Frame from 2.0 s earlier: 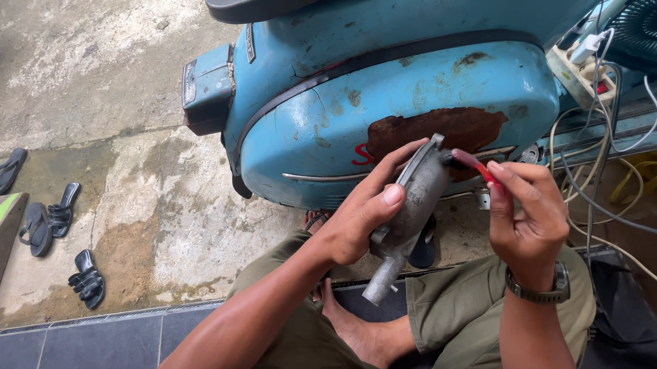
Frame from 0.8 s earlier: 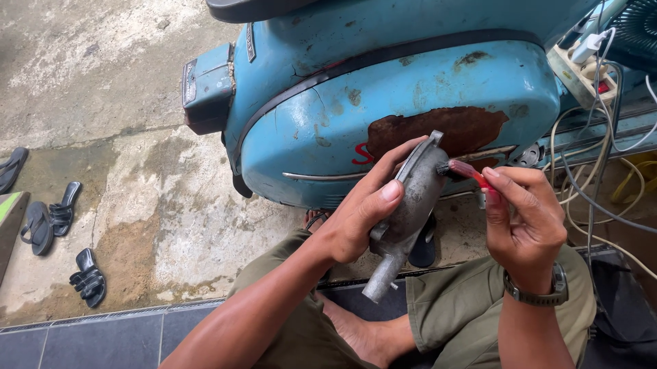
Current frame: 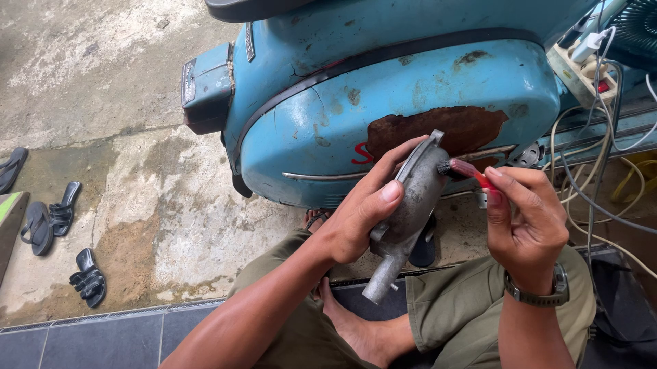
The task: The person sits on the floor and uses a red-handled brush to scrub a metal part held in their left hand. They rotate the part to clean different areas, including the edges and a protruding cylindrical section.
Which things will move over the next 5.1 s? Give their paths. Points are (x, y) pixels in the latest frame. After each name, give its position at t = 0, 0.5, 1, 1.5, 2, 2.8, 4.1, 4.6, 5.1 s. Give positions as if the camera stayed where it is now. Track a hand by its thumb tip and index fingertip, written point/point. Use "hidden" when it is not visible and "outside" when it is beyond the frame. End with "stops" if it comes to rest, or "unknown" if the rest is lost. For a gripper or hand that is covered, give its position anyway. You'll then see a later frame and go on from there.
right hand: (491, 190)/(492, 172) (490, 188)/(494, 176) (502, 182)/(499, 170) (494, 195)/(490, 180) (496, 187)/(493, 171) (492, 194)/(488, 177) (493, 191)/(491, 175) stops

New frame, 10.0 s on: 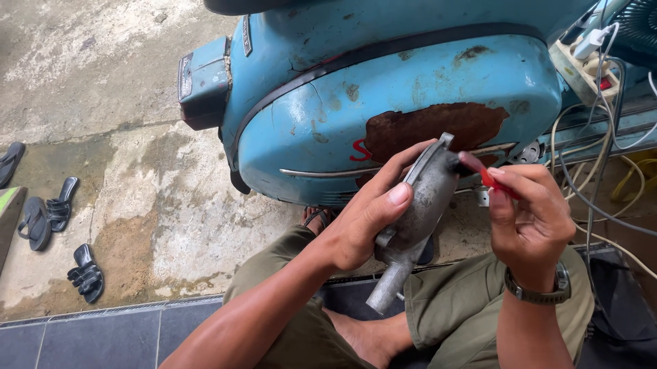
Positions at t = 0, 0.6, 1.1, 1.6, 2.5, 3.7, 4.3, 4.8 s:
gray metal engine cover: (422, 208) (422, 208) (423, 211) (424, 210) (418, 205) (411, 200) (408, 204) (427, 221)
red-handled brush: (488, 177) (488, 182) (488, 176) (489, 171) (485, 169) (477, 183) (471, 181) (486, 171)
left hand: (406, 190)/(438, 144) (408, 191)/(439, 145) (407, 192)/(438, 144) (409, 191)/(439, 145) (405, 183)/(435, 144) (387, 162)/(435, 178) (372, 162)/(438, 189) (412, 184)/(441, 150)
right hand: (496, 187)/(496, 174) (497, 191)/(496, 177) (496, 189)/(495, 173) (499, 180)/(497, 168) (496, 177)/(494, 165) (490, 188)/(487, 176) (480, 190)/(476, 176) (476, 196)/(469, 180)

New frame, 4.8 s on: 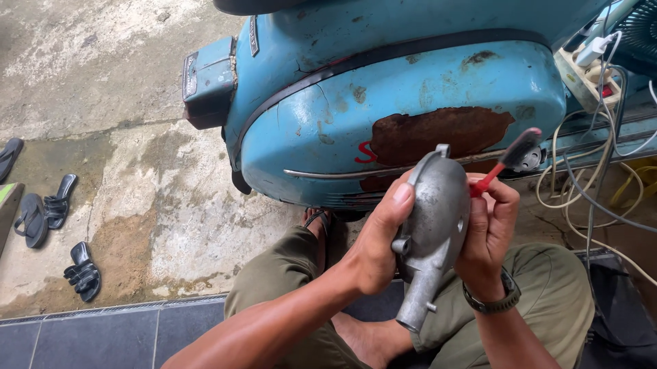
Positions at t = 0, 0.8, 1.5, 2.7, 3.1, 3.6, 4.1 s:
gray metal engine cover: (431, 223) (424, 208) (413, 204) stops
red-handled brush: (491, 175) (476, 183) (469, 195) (472, 183) stops
left hand: (419, 187)/(447, 153) (387, 147)/(447, 178) (373, 160)/(429, 176) (372, 156)/(434, 176) (373, 157)/(427, 184) (374, 156)/(436, 177) (374, 155)/(434, 183)
right hand: (480, 200)/(473, 184) (481, 192)/(479, 180) (482, 201)/(477, 187) (483, 191)/(478, 180) (480, 197)/(476, 185) (486, 188)/(481, 180) (483, 195)/(480, 181)

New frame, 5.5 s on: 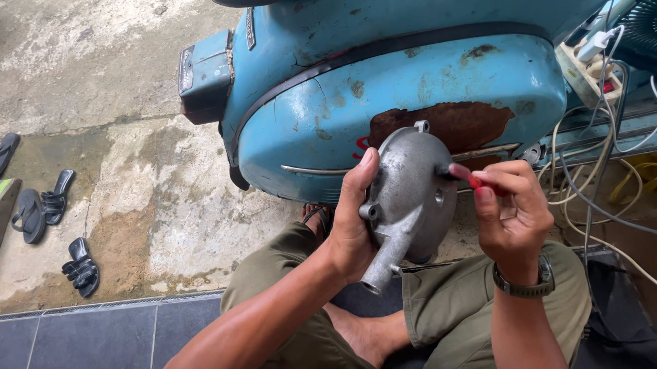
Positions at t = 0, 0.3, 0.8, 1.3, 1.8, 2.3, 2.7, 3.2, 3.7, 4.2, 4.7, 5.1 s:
left hand: (369, 152)/(438, 165) (368, 152)/(433, 167) (369, 152)/(436, 170) (368, 153)/(422, 170) (370, 152)/(426, 176) (370, 152)/(435, 165) (370, 152)/(426, 175) (371, 152)/(434, 167) (373, 153)/(427, 181) (371, 154)/(434, 177) (371, 155)/(431, 172) (371, 154)/(437, 171)

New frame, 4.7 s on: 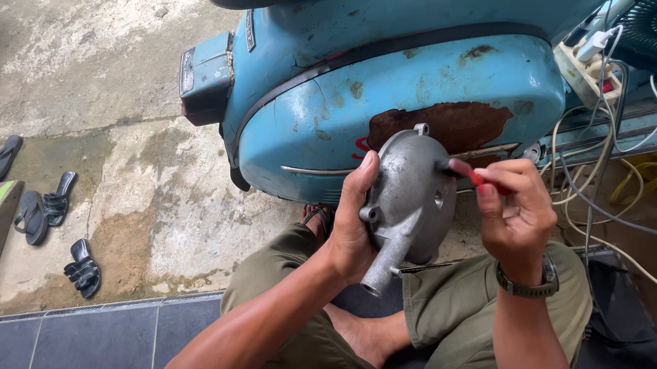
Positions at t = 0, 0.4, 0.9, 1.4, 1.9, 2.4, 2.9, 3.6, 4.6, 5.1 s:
red-handled brush: (476, 178) (477, 178) (473, 184) (471, 185) (476, 180) (474, 183) (472, 186) (471, 188) (478, 177) (470, 192)
left hand: (369, 155)/(429, 171) (369, 154)/(435, 170) (371, 154)/(431, 169) (370, 155)/(432, 170) (371, 156)/(432, 169) (371, 155)/(435, 172) (372, 156)/(433, 176) (372, 156)/(431, 177) (374, 156)/(428, 176) (374, 156)/(429, 187)
right hand: (486, 184)/(482, 174) (486, 185)/(482, 174) (482, 189)/(478, 177) (480, 191)/(477, 179) (485, 185)/(480, 173) (483, 188)/(478, 177) (482, 191)/(478, 181) (482, 192)/(478, 181) (488, 182)/(484, 173) (477, 194)/(476, 184)

